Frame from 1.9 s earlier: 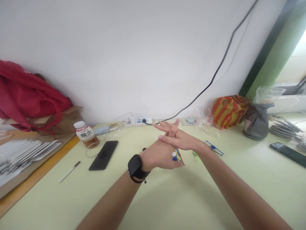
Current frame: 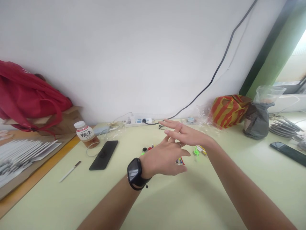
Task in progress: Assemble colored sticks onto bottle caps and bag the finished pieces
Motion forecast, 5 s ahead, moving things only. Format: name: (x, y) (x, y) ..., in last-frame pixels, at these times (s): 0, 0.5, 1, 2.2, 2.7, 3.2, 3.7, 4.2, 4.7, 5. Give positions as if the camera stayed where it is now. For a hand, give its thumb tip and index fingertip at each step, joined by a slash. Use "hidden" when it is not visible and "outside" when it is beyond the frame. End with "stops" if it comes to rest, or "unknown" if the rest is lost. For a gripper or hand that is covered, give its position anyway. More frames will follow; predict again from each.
clear plastic bag: hidden hidden hidden hidden hidden hidden (203, 119) (201, 120) (192, 131) (178, 147)
left hand: (188, 170)/(192, 159) (190, 161)/(194, 156) (192, 181)/(194, 169) (181, 128)/(171, 141) (183, 130)/(176, 141) (164, 127)/(159, 133) (158, 132)/(156, 134) (154, 132)/(153, 135) (162, 124)/(161, 120) (171, 134)/(169, 137)
right hand: (166, 133)/(160, 122) (173, 125)/(167, 121) (163, 145)/(156, 140) (165, 119)/(165, 125) (164, 122)/(166, 131) (187, 122)/(188, 124) unknown

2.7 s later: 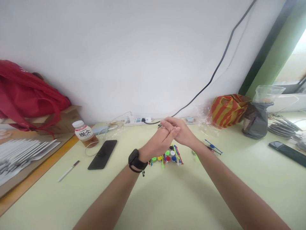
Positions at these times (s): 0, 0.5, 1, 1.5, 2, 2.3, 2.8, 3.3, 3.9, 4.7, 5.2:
clear plastic bag: hidden hidden (202, 119) (200, 120) (190, 131) (176, 147) (166, 134) (165, 130) (165, 127) (163, 131) (159, 135)
left hand: (181, 129)/(175, 141) (162, 127)/(158, 133) (156, 131)/(155, 134) (153, 132)/(152, 134) (160, 123)/(160, 119) (169, 134)/(168, 136) (157, 131)/(153, 132) (156, 122)/(156, 127) (154, 119)/(155, 121) (153, 119)/(169, 123) (156, 124)/(169, 129)
right hand: (162, 121)/(164, 131) (186, 121)/(187, 124) unknown

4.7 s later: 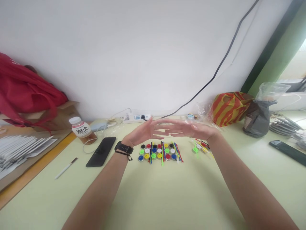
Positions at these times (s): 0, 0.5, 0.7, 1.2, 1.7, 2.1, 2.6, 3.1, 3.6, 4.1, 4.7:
clear plastic bag: (165, 128) (162, 133) (164, 141) (163, 140) (168, 130) (168, 132) (167, 132) (168, 126) (168, 129) (167, 130) (165, 131)
green and white caps with sticks: (197, 148) (197, 148) (197, 148) (197, 148) (197, 148) (197, 145) (190, 120) (173, 119) (160, 134) stops
left hand: (154, 116)/(169, 121) (156, 121)/(170, 127) (167, 145)/(177, 136) (165, 144)/(172, 133) (164, 136)/(165, 121) (163, 141)/(165, 125) (164, 140)/(165, 125) (167, 133)/(170, 120) (166, 134)/(170, 124) (162, 134)/(168, 125) (166, 134)/(171, 126)
right hand: (189, 125)/(163, 122) (184, 148)/(160, 138) (180, 157)/(159, 147) (182, 133)/(174, 135) (195, 144)/(194, 141) (198, 142)/(194, 141) (195, 116)/(196, 115) (179, 112)/(181, 113) (183, 109)/(183, 109) (188, 106)/(187, 106) (175, 121)/(176, 121)

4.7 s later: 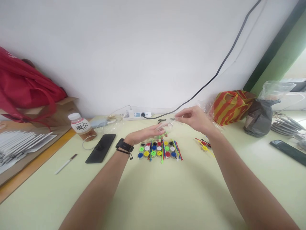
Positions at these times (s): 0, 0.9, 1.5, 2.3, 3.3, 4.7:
clear plastic bag: (165, 129) (164, 129) (167, 126) (170, 127) (171, 130) (171, 127)
green and white caps with sticks: (159, 134) (159, 135) (161, 134) (161, 130) (164, 131) (162, 126)
red cap with stick: (204, 143) (204, 143) (204, 143) (202, 134) (184, 116) (172, 133)
yellow cap with stick: (205, 148) (205, 148) (205, 148) (205, 148) (205, 148) (194, 102)
left hand: (165, 132)/(171, 124) (162, 122)/(172, 130) (167, 130)/(166, 132) (168, 136)/(166, 134) (171, 137)/(168, 135) (169, 131)/(165, 132)
right hand: (176, 118)/(176, 119) (182, 123)/(182, 123) (201, 145)/(199, 141) (201, 133)/(200, 133) (185, 110)/(189, 111) (202, 95)/(199, 96)

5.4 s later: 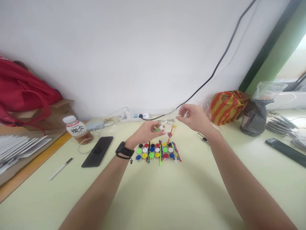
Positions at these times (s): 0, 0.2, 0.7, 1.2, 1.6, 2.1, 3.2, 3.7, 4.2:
clear plastic bag: (169, 129) (167, 127) (150, 114) (163, 129) (168, 138) (169, 137) (176, 161) (175, 176) (169, 169)
green and white caps with sticks: (160, 128) (159, 126) (146, 123) (157, 132) (163, 136) (164, 136) (168, 163) (168, 175) (163, 173)
red cap with stick: (170, 134) (169, 133) (159, 121) (165, 135) (171, 142) hidden (181, 174) hidden hidden
yellow cap with stick: (174, 127) (172, 131) (153, 121) (161, 132) (167, 137) (169, 138) (177, 168) (174, 180) (169, 174)
black cap with stick: (205, 139) (205, 139) (205, 138) (196, 121) (195, 105) (180, 119) (187, 169) (182, 182) (176, 175)
blue cap with stick: (211, 143) (211, 143) (211, 143) (211, 143) (211, 143) (211, 143) (211, 143) (211, 143) (210, 135)
left hand: (167, 133)/(162, 133) (166, 129)/(163, 129) (162, 125)/(161, 118) (171, 139)/(172, 132) (176, 144)/(174, 137) (177, 142)/(175, 137) (176, 181)/(177, 155) (184, 194)/(182, 175) (180, 184)/(177, 173)
right hand: (179, 117)/(181, 117) (179, 112)/(181, 114) (203, 139)/(205, 137) (196, 123)/(197, 123) (199, 98)/(199, 97) (179, 115)/(176, 112) (182, 144)/(173, 129) (210, 137)/(203, 136) (207, 140)/(206, 137)

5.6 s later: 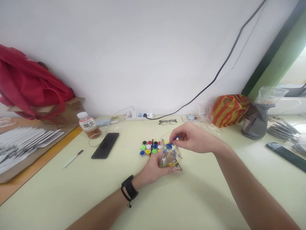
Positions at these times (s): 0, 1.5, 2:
blue cap with stick: (169, 146) (168, 152) (168, 155)
left hand: (179, 171)/(180, 159) (174, 162)/(175, 151) (174, 161)/(173, 156)
right hand: (178, 144)/(173, 147) (167, 156)/(177, 163) (170, 157)/(174, 159)

